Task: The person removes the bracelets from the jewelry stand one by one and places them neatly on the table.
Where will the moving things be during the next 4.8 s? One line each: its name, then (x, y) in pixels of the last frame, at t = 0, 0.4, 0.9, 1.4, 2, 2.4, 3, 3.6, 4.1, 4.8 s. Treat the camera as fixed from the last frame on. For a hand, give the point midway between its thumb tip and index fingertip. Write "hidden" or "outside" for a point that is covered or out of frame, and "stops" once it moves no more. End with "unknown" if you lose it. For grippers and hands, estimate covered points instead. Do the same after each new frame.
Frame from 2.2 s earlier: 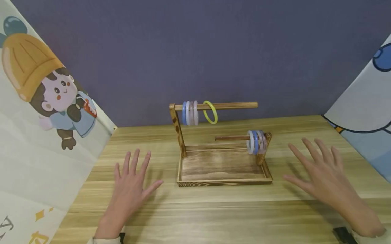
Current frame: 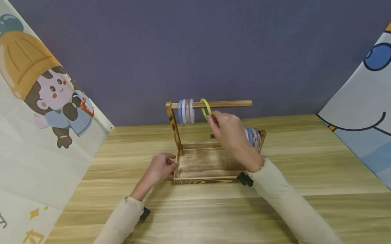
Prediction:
yellow bracelet: (206, 110) (211, 108) (215, 109) (216, 110) (226, 108) (237, 106) (251, 105) (264, 106) (269, 111) (280, 130)
right hand: (210, 117) (209, 118) (214, 119) (217, 121) (228, 119) (240, 118) (254, 116) (267, 116) (275, 119) (288, 138)

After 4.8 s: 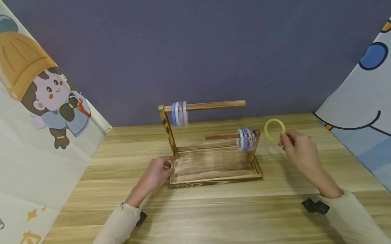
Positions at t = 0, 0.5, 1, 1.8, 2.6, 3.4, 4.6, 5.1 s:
yellow bracelet: (275, 130) (270, 143) (267, 149) (265, 153) stops
right hand: (283, 138) (279, 146) (278, 150) (277, 155) (276, 158) (273, 134) (188, 119) (181, 121)

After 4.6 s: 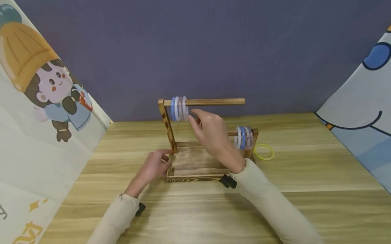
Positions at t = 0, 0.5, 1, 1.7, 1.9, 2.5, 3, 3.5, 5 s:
pale pink bracelet: (185, 108) (185, 108) (187, 108) (192, 107) (194, 107) (203, 105) (215, 105) (233, 101) (269, 129)
right hand: (190, 115) (182, 116) (182, 119) (191, 118) (193, 117) (203, 115) (215, 114) (232, 111) (279, 134)

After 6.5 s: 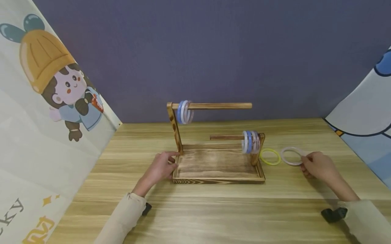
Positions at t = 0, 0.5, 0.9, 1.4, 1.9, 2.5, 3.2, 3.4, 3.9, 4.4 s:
translucent mauve bracelet: (189, 112) (189, 112) (189, 112) (189, 112) (189, 112) (189, 112) (189, 111) (189, 111) (194, 112) (206, 112)
right hand: (305, 164) (308, 165) (307, 165) (289, 146) (249, 134) (202, 119) (185, 122) (186, 123) (193, 124) (204, 125)

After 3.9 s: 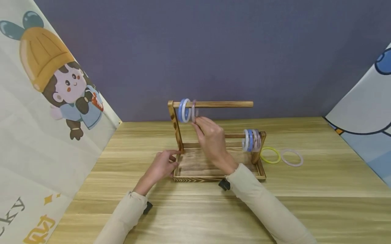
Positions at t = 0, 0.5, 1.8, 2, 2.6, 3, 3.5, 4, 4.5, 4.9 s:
translucent mauve bracelet: (194, 111) (207, 110) (246, 107) (252, 107) (273, 111) (283, 125) (299, 135) (312, 149) (319, 156) (317, 158)
right hand: (194, 122) (205, 123) (245, 120) (251, 119) (279, 118) (293, 128) (311, 138) (327, 149) (333, 155) (330, 157)

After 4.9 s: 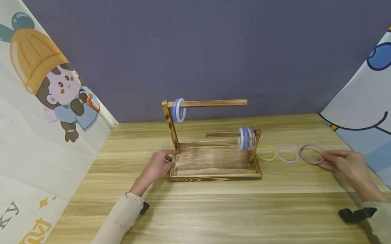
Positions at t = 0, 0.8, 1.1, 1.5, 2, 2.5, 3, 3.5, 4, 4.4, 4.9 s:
right hand: (325, 153) (324, 154) (323, 155) (322, 156) (320, 150) (291, 132) (241, 124) (192, 121) (178, 118) (175, 120) (180, 119)

